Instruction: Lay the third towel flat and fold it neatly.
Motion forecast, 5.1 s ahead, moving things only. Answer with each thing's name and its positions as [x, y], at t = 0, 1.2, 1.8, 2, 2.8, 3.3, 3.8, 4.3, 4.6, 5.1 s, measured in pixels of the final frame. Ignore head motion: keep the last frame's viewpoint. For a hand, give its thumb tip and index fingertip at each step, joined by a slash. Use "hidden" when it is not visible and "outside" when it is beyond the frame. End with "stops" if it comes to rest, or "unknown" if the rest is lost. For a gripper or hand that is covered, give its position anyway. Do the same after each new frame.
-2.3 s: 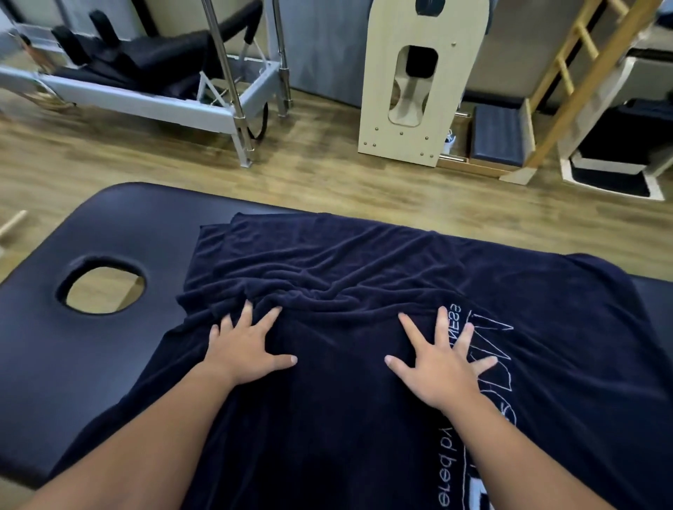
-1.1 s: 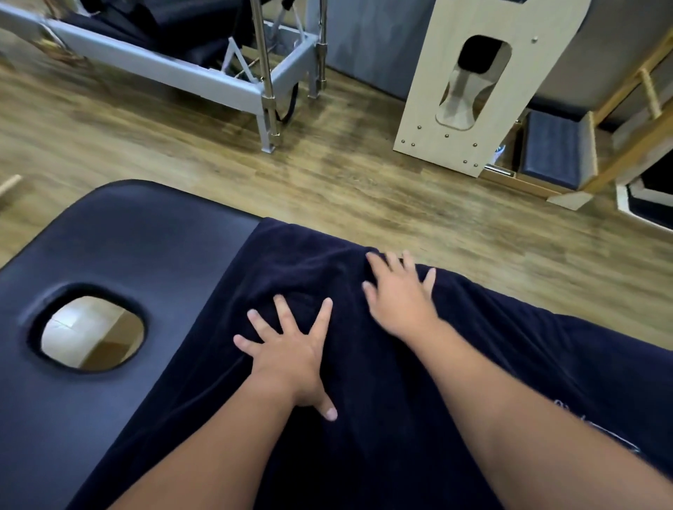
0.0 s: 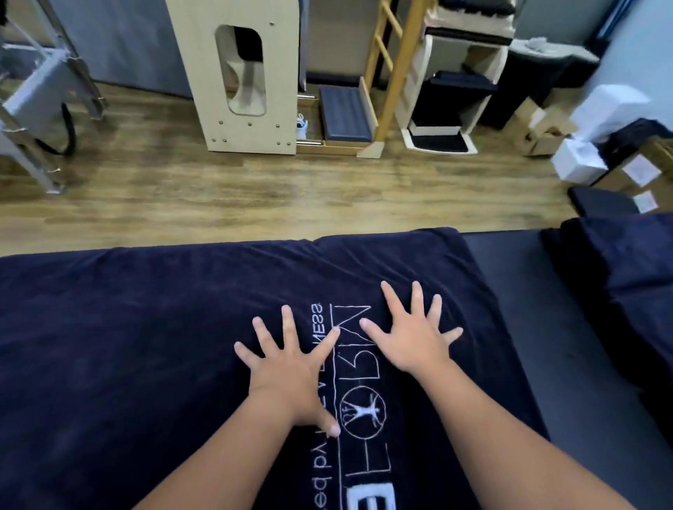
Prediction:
navy towel with white logo: [231, 368] [277, 428] outside outside outside outside [278, 391] [266, 397] [258, 388] [293, 352]
left hand: [345, 426]/[336, 319] [349, 433]/[342, 385] outside outside outside outside [161, 399]/[162, 371] outside/[138, 476] outside [108, 294]/[83, 251]
right hand: [362, 320]/[387, 283] outside/[477, 485] outside outside outside outside [421, 366]/[408, 339] [451, 494]/[436, 423] [496, 444]/[474, 410] [470, 256]/[451, 239]

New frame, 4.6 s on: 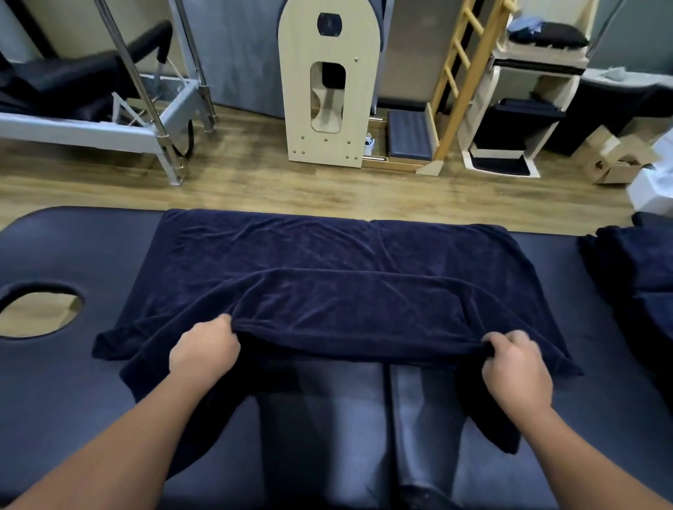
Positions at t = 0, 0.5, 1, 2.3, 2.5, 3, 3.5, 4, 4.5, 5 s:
navy towel with white logo: [336, 294] [359, 281] [354, 284] [322, 359] [313, 344] [258, 338] [215, 342] [214, 352] [291, 340] [342, 328]
left hand: [224, 336]/[227, 339] [254, 227]/[243, 201] [271, 350]/[271, 318] [211, 415]/[195, 429] [145, 419]/[131, 423] [119, 415]/[84, 425] [88, 427]/[73, 428] [87, 432]/[74, 386] [194, 388]/[174, 338] [365, 329]/[372, 281]
right hand: [501, 368]/[488, 346] [497, 233]/[484, 222] [417, 317]/[417, 298] [364, 395]/[364, 385] [293, 365]/[284, 345] [191, 289]/[193, 277] [166, 267]/[164, 258] [143, 283]/[154, 262] [311, 295]/[313, 270] [402, 293]/[416, 266]

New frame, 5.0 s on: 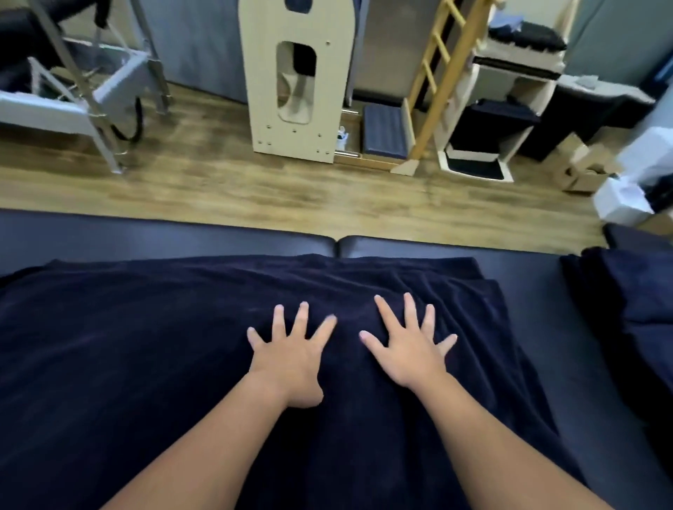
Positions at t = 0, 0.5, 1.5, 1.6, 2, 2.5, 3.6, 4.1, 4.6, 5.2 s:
navy towel with white logo: [284, 379] [368, 354] [449, 373] [453, 378] [424, 385] [225, 410] [90, 426] [52, 425] outside [72, 414]
left hand: [312, 381]/[326, 315] [397, 285]/[383, 264] [487, 296]/[499, 303] [483, 296]/[493, 303] [449, 291]/[464, 287] [227, 284]/[248, 276] outside outside outside [14, 456]/[29, 380]
right hand: [362, 331]/[380, 295] [486, 292]/[492, 291] [541, 419]/[555, 407] [543, 420]/[554, 412] [514, 447]/[509, 382] outside/[239, 415] [154, 432]/[183, 374] outside outside [119, 344]/[157, 296]

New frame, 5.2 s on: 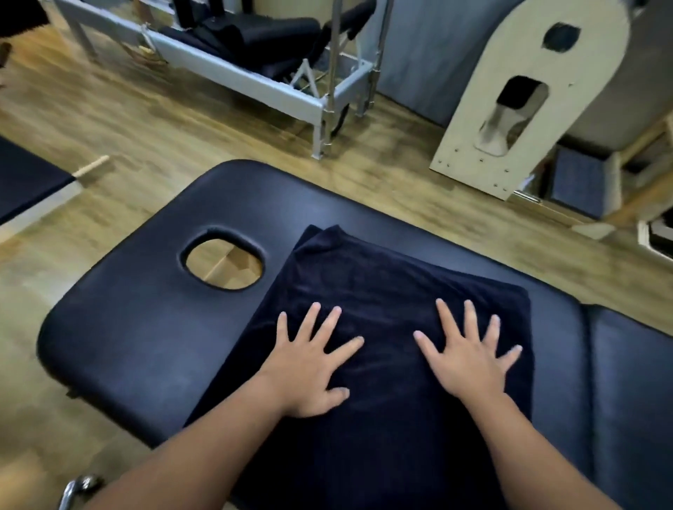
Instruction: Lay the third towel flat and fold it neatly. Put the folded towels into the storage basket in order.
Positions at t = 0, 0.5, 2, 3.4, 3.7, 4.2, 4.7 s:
navy towel with white logo: [379, 373] [382, 389] [415, 362] [407, 305] [421, 356] outside outside
left hand: [350, 388]/[360, 333] [379, 313]/[355, 254] [298, 288]/[308, 272] [354, 275]/[345, 235] [358, 314]/[358, 268] outside/[561, 475] outside
right hand: [419, 332]/[443, 302] [371, 444]/[416, 376] [568, 390]/[571, 380] [469, 333]/[517, 301] [488, 390]/[535, 354] outside unknown

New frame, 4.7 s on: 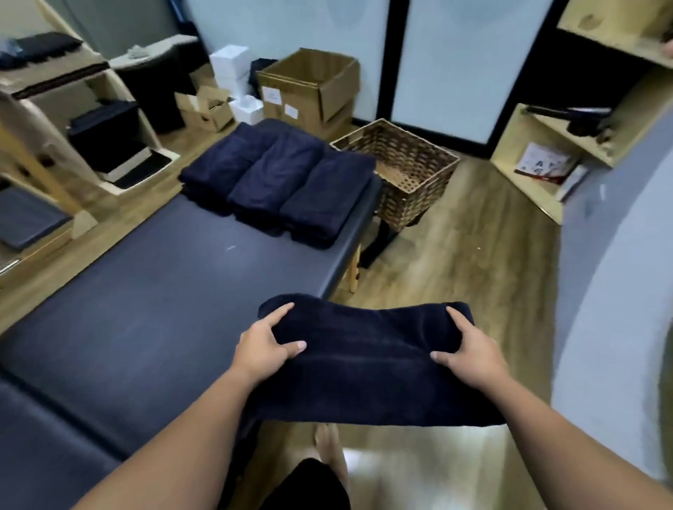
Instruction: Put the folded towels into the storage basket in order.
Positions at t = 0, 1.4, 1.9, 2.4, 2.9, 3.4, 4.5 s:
navy towel with white logo: [373, 363] [403, 129] [391, 160] [388, 176] [390, 155] [397, 153] [397, 153]
folded navy towel: [328, 195] [328, 195] [328, 195] [328, 195] [328, 195] [322, 212] [342, 195]
left hand: [306, 345]/[293, 301] [379, 115]/[384, 101] [376, 151]/[385, 140] [373, 181]/[378, 160] [373, 152]/[369, 156] [346, 143]/[345, 149] [334, 183]/[309, 183]
right hand: [431, 354]/[449, 305] [434, 141]/[449, 131] [410, 177]/[429, 172] [407, 202]/[410, 183] [401, 175]/[402, 179] [379, 146]/[372, 151] [364, 156]/[350, 143]

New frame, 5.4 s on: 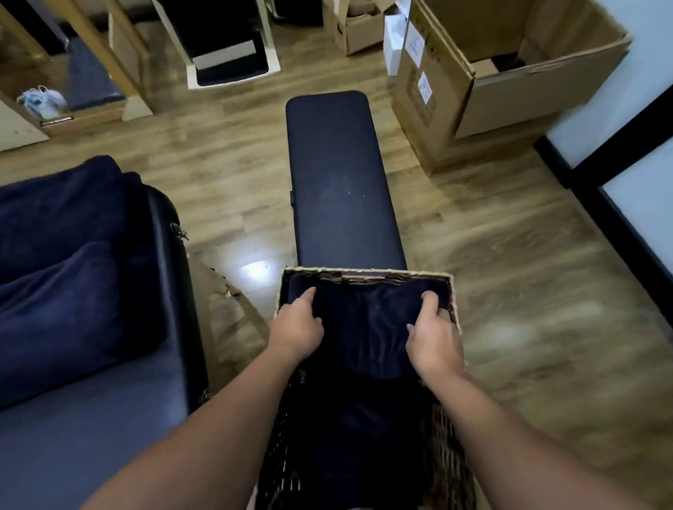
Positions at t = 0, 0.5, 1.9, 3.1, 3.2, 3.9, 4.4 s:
folded navy towel: [63, 321] [63, 321] [82, 326] [370, 407] [373, 414] [362, 433] [365, 425]
left hand: [315, 319]/[308, 286] [341, 344]/[319, 297] outside [312, 423]/[306, 366] [321, 422]/[323, 373] [325, 449]/[312, 401] [334, 418]/[307, 365]
right hand: [414, 331]/[427, 301] [377, 341]/[406, 297] [39, 332]/[104, 265] [415, 432]/[446, 373] [419, 428]/[445, 374] [379, 419]/[420, 384] [381, 416]/[411, 388]

